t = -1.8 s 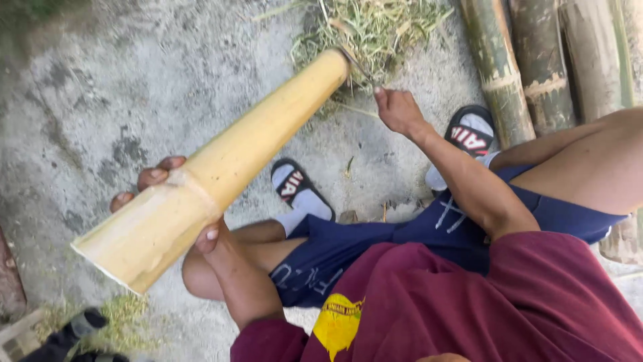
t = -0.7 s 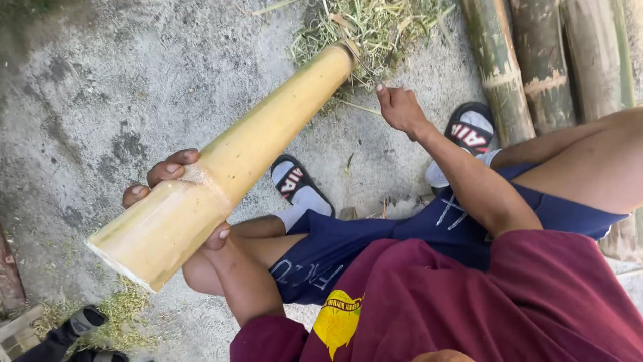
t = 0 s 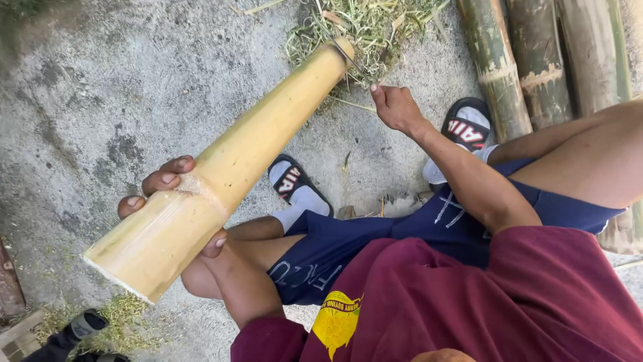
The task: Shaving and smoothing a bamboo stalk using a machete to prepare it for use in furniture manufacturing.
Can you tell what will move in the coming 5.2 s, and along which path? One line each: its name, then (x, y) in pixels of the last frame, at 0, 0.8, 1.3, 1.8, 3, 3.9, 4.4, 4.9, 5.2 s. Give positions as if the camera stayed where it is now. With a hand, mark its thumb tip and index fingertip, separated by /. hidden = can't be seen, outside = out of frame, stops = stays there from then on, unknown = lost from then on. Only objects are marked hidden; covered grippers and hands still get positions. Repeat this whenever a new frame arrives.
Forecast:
shaved yellow bamboo stalk: (223, 173) (223, 175) (223, 177) (228, 173) (201, 168) (199, 173) stops
machete: (354, 64) (357, 66) (359, 67) (356, 68) (358, 74) (344, 84) stops
left hand: (226, 233)/(136, 203) (229, 236)/(141, 204) (233, 236)/(142, 206) (237, 234)/(153, 201) (191, 205)/(110, 191) (147, 219)/(114, 208) (150, 220)/(117, 217) (148, 221)/(115, 226) (149, 221)/(124, 210)
right hand: (372, 84)/(380, 103) (374, 82)/(381, 109) (375, 83)/(384, 107) (373, 84)/(382, 108) (376, 93)/(385, 101) (363, 102)/(370, 118) stops

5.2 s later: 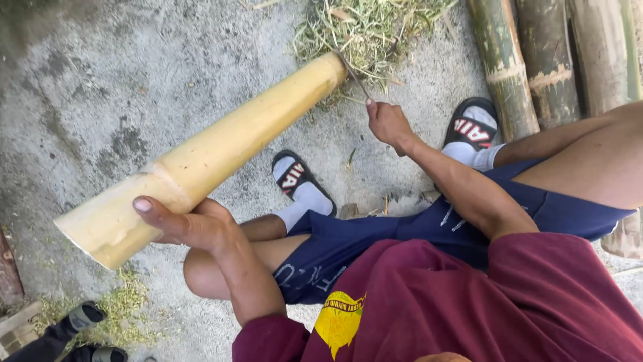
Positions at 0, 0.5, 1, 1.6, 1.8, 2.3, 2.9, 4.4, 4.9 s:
shaved yellow bamboo stalk: (199, 163) (199, 163) (191, 150) (188, 147) (189, 146) (191, 149) (196, 148) stops
machete: (353, 75) (356, 77) (360, 73) (339, 65) (343, 59) (350, 56) (342, 58) (350, 62) (343, 59)
left hand: (144, 207)/(120, 196) (144, 208)/(116, 206) (144, 193)/(105, 165) (140, 195)/(69, 178) (143, 196)/(66, 184) (151, 196)/(69, 181) (158, 202)/(65, 188) (167, 198)/(77, 183) (162, 196)/(74, 172)
right hand: (369, 99)/(374, 112) (370, 99)/(376, 118) (376, 87)/(382, 114) (358, 87)/(365, 110) (361, 80)/(368, 105) (371, 81)/(379, 97) (362, 79)/(372, 99) stops

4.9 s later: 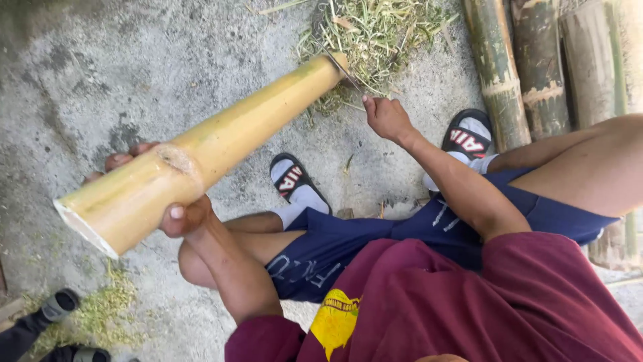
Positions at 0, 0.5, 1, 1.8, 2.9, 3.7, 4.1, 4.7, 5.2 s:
shaved yellow bamboo stalk: (203, 154) (212, 155) (209, 152) (219, 158) (218, 160) (219, 166) (222, 169) (221, 175) (225, 176)
machete: (346, 73) (345, 73) (342, 70) (346, 77) (360, 72) (353, 76) (354, 78) (355, 80) (362, 81)
left hand: (169, 202)/(86, 177) (189, 209)/(98, 186) (196, 203)/(97, 181) (203, 213)/(112, 190) (213, 223)/(116, 189) (216, 234)/(128, 194) (215, 241)/(135, 202) (221, 244)/(140, 208) (205, 249)/(148, 212)
right hand: (364, 96)/(371, 113) (363, 94)/(375, 119) (364, 92)/(371, 105) (363, 96)/(371, 115) (375, 88)/(381, 115) (372, 95)/(379, 109) (372, 94)/(381, 116) (373, 94)/(383, 119) (381, 93)/(391, 113)

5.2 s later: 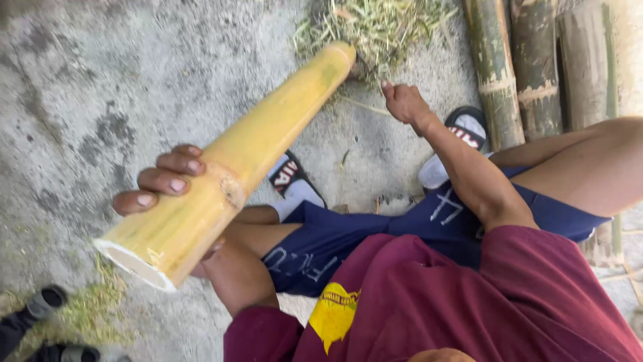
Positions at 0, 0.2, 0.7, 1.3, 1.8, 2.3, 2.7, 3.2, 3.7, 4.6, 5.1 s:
shaved yellow bamboo stalk: (231, 164) (236, 168) (233, 159) (241, 166) (244, 165) (193, 123) (212, 136) (216, 142) (211, 130) (216, 134) (217, 137)
machete: (364, 68) (364, 60) (370, 53) (366, 58) (374, 63) (369, 58) (365, 59) (365, 65) (351, 48) (349, 51) (368, 51)
left hand: (211, 240)/(150, 200) (233, 247)/(157, 209) (226, 240)/(152, 200) (172, 230)/(175, 211) (177, 221)/(175, 203) (162, 152)/(79, 136) (187, 184)/(89, 157) (198, 184)/(91, 170) (184, 175)/(87, 159) (199, 178)/(95, 166) (204, 182)/(102, 164)
right hand: (384, 81)/(392, 102) (381, 80)/(389, 102) (386, 74)/(394, 97) (384, 79)/(390, 103) (389, 79)/(390, 100) (385, 93)/(390, 99) (381, 90)/(385, 85) (381, 91)/(388, 96) (372, 86)/(380, 87) (374, 86)/(383, 88) (383, 85)/(390, 85)

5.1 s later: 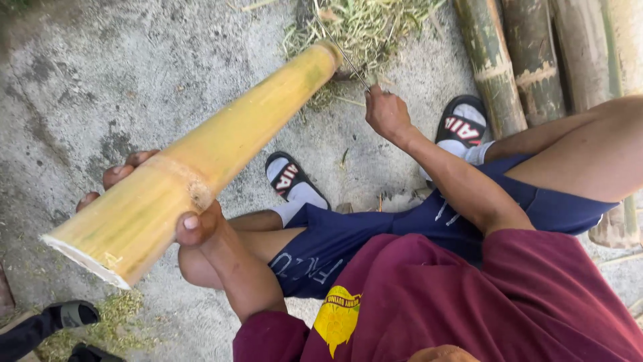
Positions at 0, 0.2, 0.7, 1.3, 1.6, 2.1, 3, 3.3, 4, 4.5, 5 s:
shaved yellow bamboo stalk: (197, 164) (196, 167) (203, 166) (205, 175) (208, 165) (207, 171) (208, 167) (212, 171) (218, 167) (218, 179) (224, 173)
machete: (350, 64) (352, 75) (339, 69) (357, 77) (338, 64) (333, 71) (352, 74) (340, 69) (348, 71) (361, 76) (345, 69)
left hand: (185, 210)/(84, 200) (179, 215)/(77, 205) (197, 205)/(86, 201) (203, 217)/(94, 209) (201, 211)/(88, 206) (196, 217)/(86, 205) (203, 224)/(90, 211) (221, 227)/(110, 202) (220, 221)/(109, 202) (224, 236)/(112, 213) (225, 237)/(114, 209)

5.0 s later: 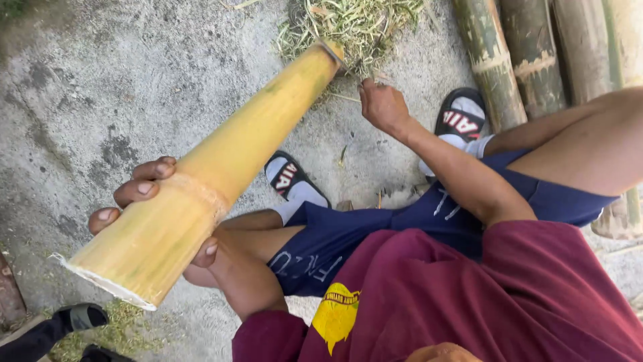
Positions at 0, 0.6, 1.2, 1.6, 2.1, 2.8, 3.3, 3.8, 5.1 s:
shaved yellow bamboo stalk: (211, 176) (201, 173) (200, 170) (192, 165) (193, 171) (191, 184) (192, 179) (194, 179) (198, 172)
machete: (339, 61) (345, 65) (340, 66) (357, 73) (336, 63) (351, 71) (348, 67) (343, 68) (331, 72)
left hand: (214, 239)/(103, 216) (210, 217)/(93, 204) (204, 222)/(94, 211) (198, 208)/(61, 204) (168, 221)/(69, 212) (174, 230)/(68, 221) (177, 222)/(73, 223) (181, 228)/(78, 223) (187, 213)/(85, 208)

